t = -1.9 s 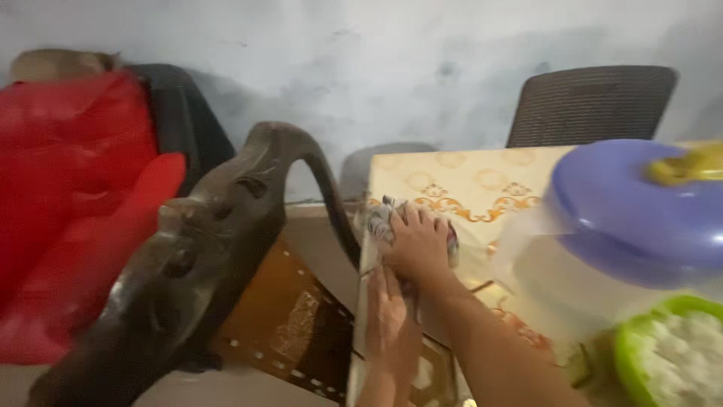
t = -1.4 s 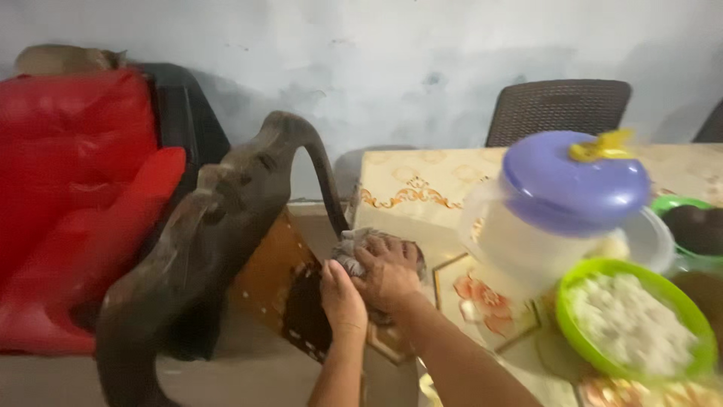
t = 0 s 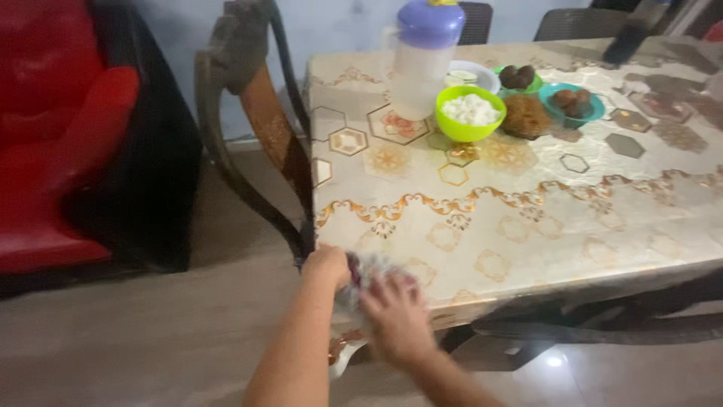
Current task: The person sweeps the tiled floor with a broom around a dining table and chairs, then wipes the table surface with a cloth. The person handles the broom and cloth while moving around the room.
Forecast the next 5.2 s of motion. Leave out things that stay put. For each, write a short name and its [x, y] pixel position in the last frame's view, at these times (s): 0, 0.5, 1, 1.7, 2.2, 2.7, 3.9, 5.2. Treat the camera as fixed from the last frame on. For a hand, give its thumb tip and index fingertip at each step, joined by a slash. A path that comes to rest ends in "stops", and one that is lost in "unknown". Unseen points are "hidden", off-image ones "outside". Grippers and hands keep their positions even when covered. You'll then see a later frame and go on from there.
grey and pink cloth: [375, 285] [422, 279] [506, 259] [471, 217] [617, 211] [558, 206] outside [506, 201]
left hand: [344, 273]/[337, 262] [357, 251]/[350, 246] [380, 250]/[369, 236] [413, 218]/[400, 213] [515, 205]/[480, 185] [553, 194]/[534, 180] outside [502, 153]/[486, 177]
right hand: [373, 317]/[366, 294] [417, 271]/[428, 235] [464, 245]/[495, 215] [446, 220]/[446, 195] [587, 206]/[597, 183] [529, 220]/[524, 196] [715, 203]/[720, 181] [495, 213]/[480, 196]

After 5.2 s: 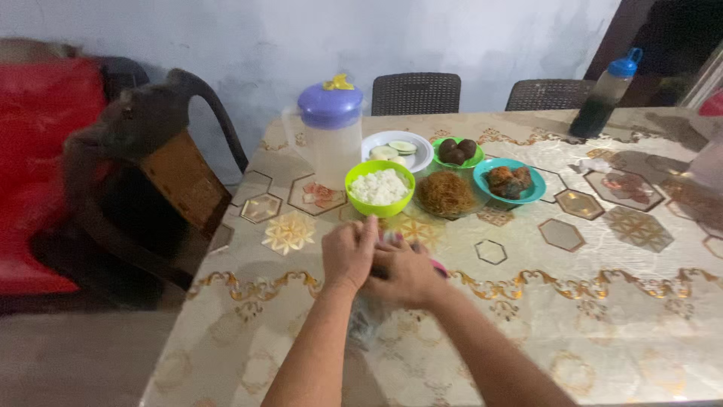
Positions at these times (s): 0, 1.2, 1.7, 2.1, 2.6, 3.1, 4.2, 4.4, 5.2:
grey and pink cloth: [386, 269] [308, 198] [302, 187] [289, 257] [309, 349] [265, 342] [493, 295] [540, 283] [648, 230]
left hand: [373, 217]/[369, 240] [298, 183]/[299, 186] [296, 180]/[295, 186] [286, 248]/[284, 249] [271, 284]/[297, 307] [262, 294]/[262, 312] [468, 351]/[467, 299] [515, 335]/[505, 295] [649, 270]/[616, 224]
right hand: [371, 283]/[368, 260] [303, 219]/[309, 191] [302, 201]/[303, 180] [296, 274]/[294, 245] [311, 332]/[314, 313] [216, 377]/[236, 335] [484, 329]/[487, 300] [530, 317]/[531, 285] [641, 249]/[641, 226]

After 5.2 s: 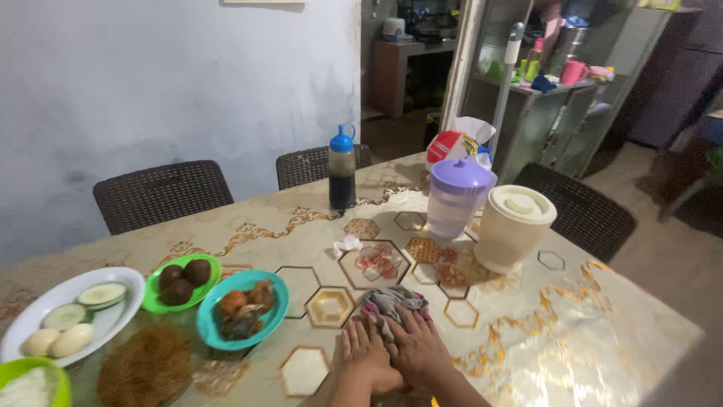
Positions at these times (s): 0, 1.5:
grey and pink cloth: [391, 315] [529, 289]
left hand: [399, 366]/[367, 313] [527, 341]/[508, 301]
right hand: [387, 343]/[385, 313] [523, 316]/[519, 288]

